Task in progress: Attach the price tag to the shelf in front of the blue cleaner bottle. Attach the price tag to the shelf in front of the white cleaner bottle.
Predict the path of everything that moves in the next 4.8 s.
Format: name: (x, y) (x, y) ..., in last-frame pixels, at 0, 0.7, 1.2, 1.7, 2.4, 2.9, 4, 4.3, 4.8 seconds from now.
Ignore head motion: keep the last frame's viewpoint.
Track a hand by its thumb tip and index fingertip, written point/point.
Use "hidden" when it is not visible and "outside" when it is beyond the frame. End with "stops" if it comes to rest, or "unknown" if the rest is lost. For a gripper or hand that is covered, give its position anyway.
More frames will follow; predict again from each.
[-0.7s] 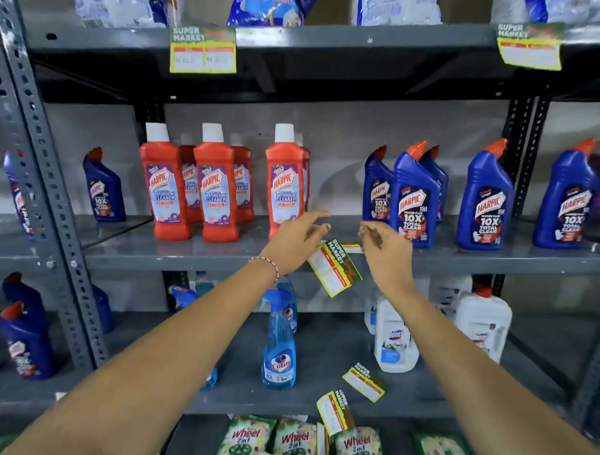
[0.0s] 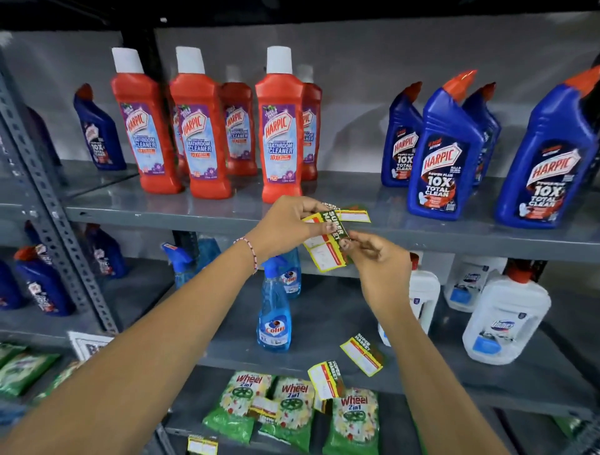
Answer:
yellow and green price tag: (324, 241) (215, 243) (192, 234) (198, 235) (192, 239) stops
yellow and green price tag: (350, 214) (350, 214) (350, 214) (350, 214) (347, 215) (349, 203) (510, 263) (505, 263) (512, 260)
left hand: (333, 229)/(334, 220) (189, 220)/(191, 220) (159, 220)/(160, 224) (158, 214)/(145, 221) (310, 202)/(307, 213) (319, 210)/(312, 194) (502, 247)/(498, 260) (505, 244)/(489, 261) (452, 265)/(439, 286)
right hand: (345, 242)/(346, 231) (225, 236)/(222, 217) (195, 219)/(193, 213) (205, 218)/(209, 212) (344, 207)/(364, 200) (355, 198)/(361, 190) (537, 247)/(550, 242) (538, 244)/(556, 240) (562, 273)/(578, 280)

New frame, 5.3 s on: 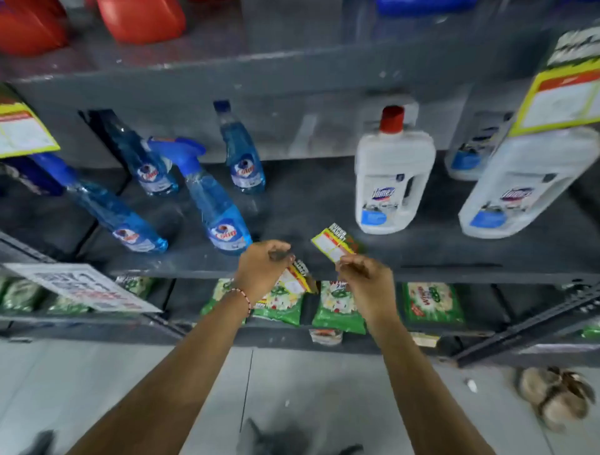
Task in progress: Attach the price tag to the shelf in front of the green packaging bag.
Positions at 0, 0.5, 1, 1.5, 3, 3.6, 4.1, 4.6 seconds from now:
yellow and green price tag: (298, 277) (293, 288) (207, 288) (184, 285) stops
yellow and green price tag: (335, 243) (335, 243) (335, 243) (335, 243) (333, 250) (415, 296) (427, 289) (423, 286)
left hand: (292, 258)/(289, 250) (287, 273)/(282, 276) (185, 284)/(187, 287) (163, 275)/(164, 283) (324, 236)/(328, 228) (409, 282)/(402, 287) (416, 280)/(414, 284) (414, 278)/(409, 283)
right hand: (337, 266)/(334, 264) (301, 291)/(300, 283) (211, 282)/(209, 276) (185, 279)/(188, 276) (337, 252)/(337, 239) (432, 291)/(433, 284) (438, 281)/(444, 280) (439, 283)/(444, 280)

